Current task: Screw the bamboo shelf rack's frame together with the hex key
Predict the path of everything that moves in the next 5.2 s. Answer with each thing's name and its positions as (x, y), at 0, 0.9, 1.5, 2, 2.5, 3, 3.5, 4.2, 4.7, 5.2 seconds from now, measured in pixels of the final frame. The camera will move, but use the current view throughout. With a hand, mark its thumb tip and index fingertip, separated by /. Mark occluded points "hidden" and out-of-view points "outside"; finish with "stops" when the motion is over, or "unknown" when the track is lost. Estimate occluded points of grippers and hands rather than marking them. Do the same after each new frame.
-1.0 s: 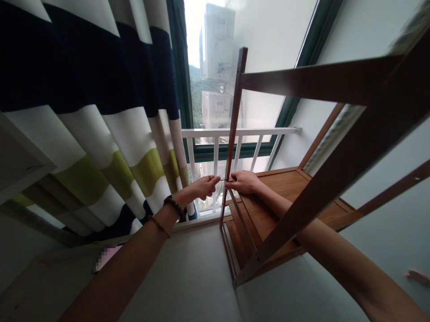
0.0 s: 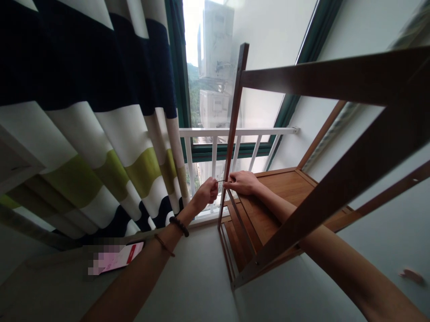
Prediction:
left hand: (216, 180)/(216, 189) (217, 183)/(211, 190) (215, 183)/(213, 193) (215, 183)/(217, 191) (211, 181)/(213, 190) (214, 181)/(215, 190) (215, 182)/(213, 188) (215, 180)/(217, 189) (215, 179)/(219, 184) (214, 180)/(215, 177)

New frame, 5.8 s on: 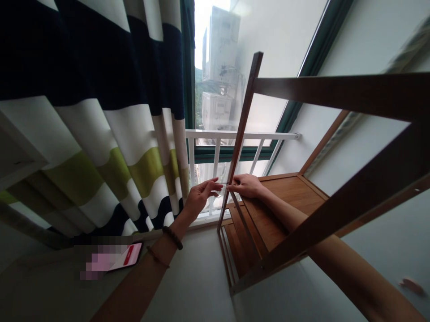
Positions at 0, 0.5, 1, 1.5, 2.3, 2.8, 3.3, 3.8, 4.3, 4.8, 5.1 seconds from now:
small metal hex key: (223, 183) (220, 184) (220, 183) (221, 183) (222, 184) (223, 183) (223, 183) (223, 183) (201, 201) (236, 243) (259, 260)
left hand: (215, 182)/(219, 179) (218, 186)/(218, 183) (216, 183)/(217, 184) (216, 181)/(216, 187) (215, 185)/(219, 181) (217, 187)/(219, 183) (217, 182)/(219, 182) (216, 188)/(222, 183) (199, 203)/(201, 199) (247, 245)/(233, 251) (264, 266)/(251, 270)
right hand: (226, 187)/(236, 188) (226, 187)/(234, 187) (226, 186)/(233, 187) (227, 186)/(234, 187) (226, 187)/(235, 188) (226, 186)/(237, 188) (226, 187)/(236, 188) (226, 187)/(236, 188) (242, 181)/(244, 173) (298, 219)/(295, 211) (314, 235)/(306, 226)

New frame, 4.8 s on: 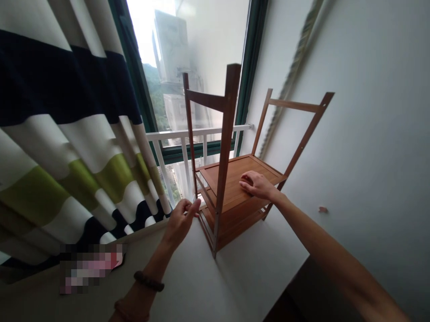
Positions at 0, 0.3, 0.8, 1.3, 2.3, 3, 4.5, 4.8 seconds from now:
small metal hex key: (196, 205) (211, 210) (213, 216) (191, 226) (206, 223) (207, 222) (213, 218) (214, 216)
left hand: (203, 203)/(195, 211) (214, 211)/(207, 218) (212, 220)/(210, 225) (190, 221)/(193, 242) (207, 226)/(208, 227) (208, 226)/(208, 226) (210, 224)/(209, 224) (210, 219)/(210, 220)
right hand: (242, 183)/(241, 180) (250, 190)/(247, 187) (222, 188)/(219, 186) (213, 190)/(211, 186) (234, 224)/(231, 224) (216, 225)/(229, 201) (217, 221)/(228, 202) (217, 221)/(228, 202)

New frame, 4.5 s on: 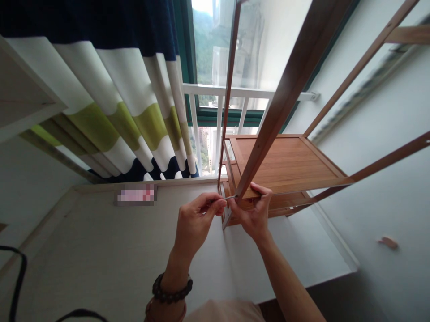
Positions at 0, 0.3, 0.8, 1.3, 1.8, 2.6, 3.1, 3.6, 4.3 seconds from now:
left hand: (223, 203)/(222, 202) (225, 198)/(224, 199) (213, 195)/(228, 194) (214, 202)/(217, 197) (216, 206)/(219, 197) (217, 199)/(221, 200) (216, 209)/(221, 199) (217, 206)/(221, 203) (213, 205)/(218, 200)

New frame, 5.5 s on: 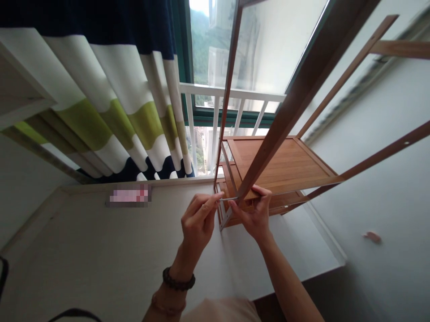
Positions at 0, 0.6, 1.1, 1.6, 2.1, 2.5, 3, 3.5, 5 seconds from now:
left hand: (218, 207)/(223, 195) (217, 203)/(221, 199) (217, 204)/(220, 199) (216, 199)/(219, 213) (216, 204)/(222, 197) (213, 200)/(225, 198) (219, 209)/(223, 198) (216, 201)/(214, 196) (217, 204)/(221, 198)

